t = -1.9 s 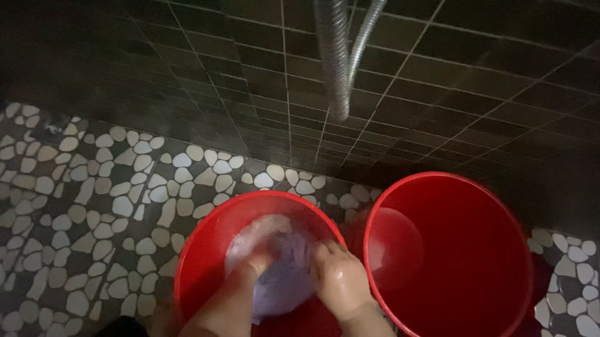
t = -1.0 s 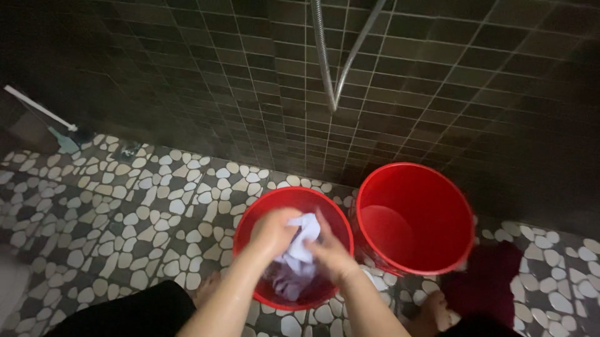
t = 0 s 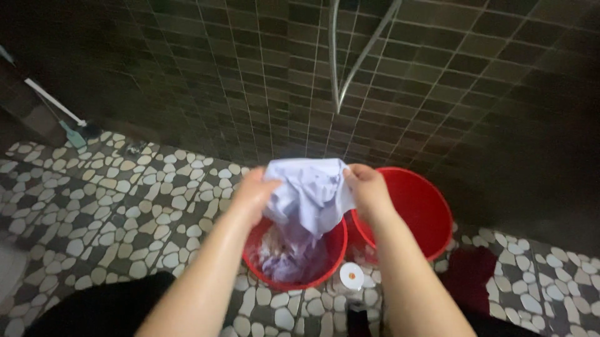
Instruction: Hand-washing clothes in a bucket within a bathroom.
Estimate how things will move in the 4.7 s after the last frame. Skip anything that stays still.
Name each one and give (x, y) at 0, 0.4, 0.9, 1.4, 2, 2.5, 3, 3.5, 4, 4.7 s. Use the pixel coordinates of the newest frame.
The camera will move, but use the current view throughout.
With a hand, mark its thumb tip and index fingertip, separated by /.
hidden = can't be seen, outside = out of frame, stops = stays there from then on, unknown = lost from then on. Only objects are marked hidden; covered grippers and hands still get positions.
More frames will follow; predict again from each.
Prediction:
lavender shirt: (306, 206) (311, 190) (318, 193) (298, 212) (287, 228) (287, 228) (297, 232) (305, 219) (303, 216) (284, 218)
left hand: (282, 182)/(286, 178) (255, 154)/(268, 142) (314, 129)/(322, 126) (292, 202)/(307, 198) (281, 197)/(299, 198) (281, 203)/(294, 205) (295, 215)/(301, 211) (292, 218)/(317, 194) (280, 199)/(297, 211) (277, 188)/(302, 194)
right hand: (346, 170)/(338, 171) (375, 153)/(368, 160) (321, 143)/(341, 110) (292, 213)/(294, 211) (289, 212)/(307, 191) (253, 248)/(260, 239) (310, 225)/(311, 224) (349, 191)/(311, 195) (319, 182)/(314, 189) (272, 227)/(281, 212)

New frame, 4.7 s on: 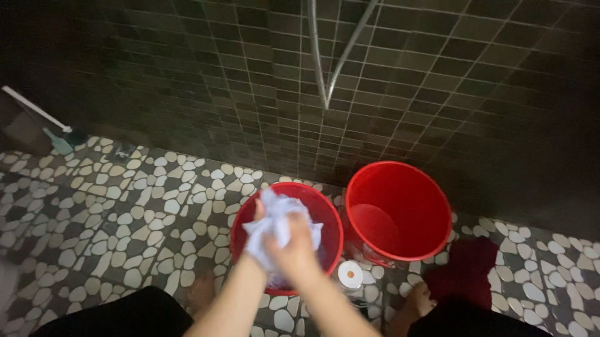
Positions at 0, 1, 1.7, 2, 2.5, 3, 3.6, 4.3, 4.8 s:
lavender shirt: (279, 227) (296, 221) (284, 216) (295, 230) (306, 230) (290, 240) (296, 239) (295, 238) (291, 243)
left hand: (270, 196)/(298, 201) (276, 204)/(289, 200) (267, 207)/(275, 196) (276, 221)/(264, 199) (296, 199)/(298, 193) (267, 180)/(273, 187) (278, 223)/(279, 207) (284, 198)/(290, 201) (267, 202)/(269, 196)
right hand: (267, 239)/(276, 222) (253, 252)/(260, 234) (328, 191)/(320, 192) (329, 185)/(330, 194) (343, 173)/(337, 180) (323, 194)/(322, 185) (326, 188)/(322, 189) (346, 183)/(341, 196) (328, 216)/(330, 213)

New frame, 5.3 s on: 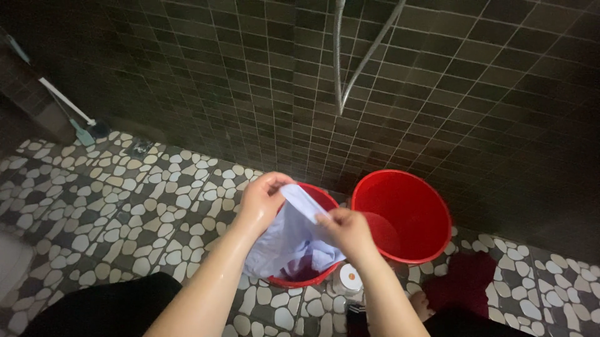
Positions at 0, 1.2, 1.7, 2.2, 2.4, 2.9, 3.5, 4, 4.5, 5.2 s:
lavender shirt: (292, 236) (289, 246) (291, 242) (304, 240) (307, 240) (298, 247) (304, 247) (297, 248) (300, 223) (289, 202)
left hand: (290, 191)/(293, 185) (311, 204)/(323, 208) (294, 203)/(297, 215) (305, 193)/(307, 210) (310, 190)/(321, 207) (310, 205)/(316, 209) (306, 205)/(315, 217) (313, 210)/(308, 215) (264, 192)/(268, 182) (245, 162)/(267, 138)
right hand: (319, 215)/(324, 216) (310, 199)/(311, 214) (297, 209)/(298, 215) (340, 180)/(337, 202) (325, 190)/(326, 202) (305, 189)/(310, 204) (326, 187)/(328, 209) (312, 217)/(313, 216) (365, 216)/(362, 211) (313, 249)/(331, 215)

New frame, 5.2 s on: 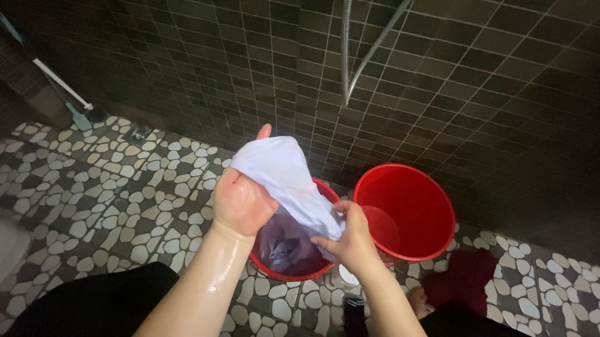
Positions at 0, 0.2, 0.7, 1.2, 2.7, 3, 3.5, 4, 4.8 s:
lavender shirt: (291, 195) (289, 197) (303, 225) (293, 223) (293, 240) (293, 229) (287, 250) (296, 260) (290, 245)
left hand: (245, 153)/(270, 128) (240, 153)/(267, 131) (293, 202)/(309, 203) (292, 201)/(303, 203) (297, 236)/(276, 206) (306, 259)/(308, 220) (313, 261)/(311, 244) (300, 263)/(300, 257) (285, 239)/(279, 223)
right hand: (314, 243)/(333, 208) (330, 243)/(336, 230) (254, 257)/(255, 244) (306, 206)/(302, 211) (323, 231)/(322, 222) (322, 236)/(320, 229) (298, 240)/(298, 229) (292, 239)/(300, 239) (292, 239)/(305, 230)

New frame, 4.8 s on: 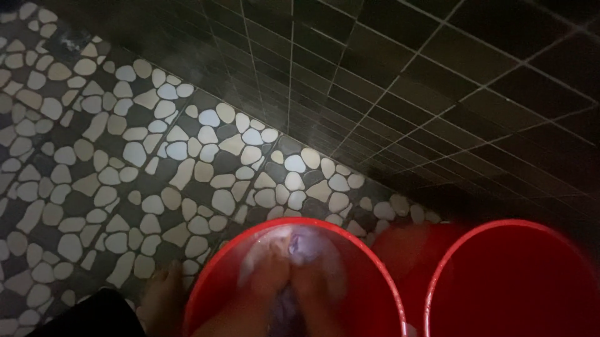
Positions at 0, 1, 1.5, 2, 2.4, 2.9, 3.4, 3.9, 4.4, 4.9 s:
lavender shirt: (294, 267) (289, 326) stops
white garment: (260, 251) (293, 251) (301, 249) (306, 258) (311, 283) outside outside outside outside outside
left hand: (289, 254)/(283, 229) (294, 272)/(282, 252) (291, 250)/(285, 233) (296, 238)/(288, 222) (317, 238)/(316, 243) (298, 265)/(341, 279) (319, 266)/(349, 269) (360, 335)/(375, 297) (330, 301)/(367, 321) (344, 309)/outside
right hand: (298, 254)/(317, 241) (295, 275)/(323, 237) (283, 253)/(296, 238) (295, 270)/(297, 267) (304, 276)/(297, 273) (303, 307)/(311, 275) outside/(277, 322) (383, 297)/(366, 262) outside (312, 317)/(312, 298)

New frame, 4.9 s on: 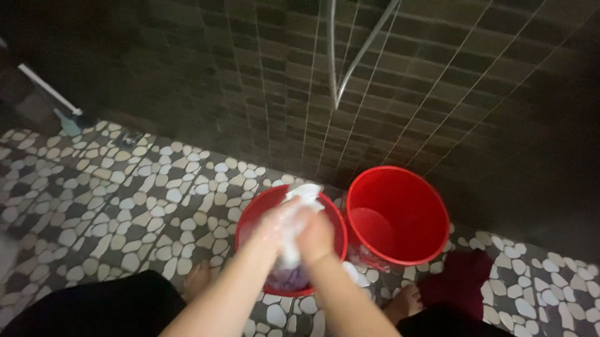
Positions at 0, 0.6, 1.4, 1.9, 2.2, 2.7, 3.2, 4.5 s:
white garment: (296, 217) (292, 242) (297, 210) (302, 222) (305, 218) (293, 217) (302, 238) (298, 233)
left hand: (294, 199)/(314, 213) (308, 208)/(315, 203) (289, 203)/(300, 205) (278, 198)/(287, 196) (289, 204)/(298, 214) (299, 202)/(310, 202) (312, 202)/(318, 201) (317, 201)/(315, 194)
right hand: (289, 232)/(288, 224) (328, 210)/(338, 183) (304, 197)/(313, 194) (326, 201)/(325, 202) (289, 213)/(287, 209) (274, 237)/(289, 223) (336, 191)/(330, 172) (310, 213)/(310, 210)

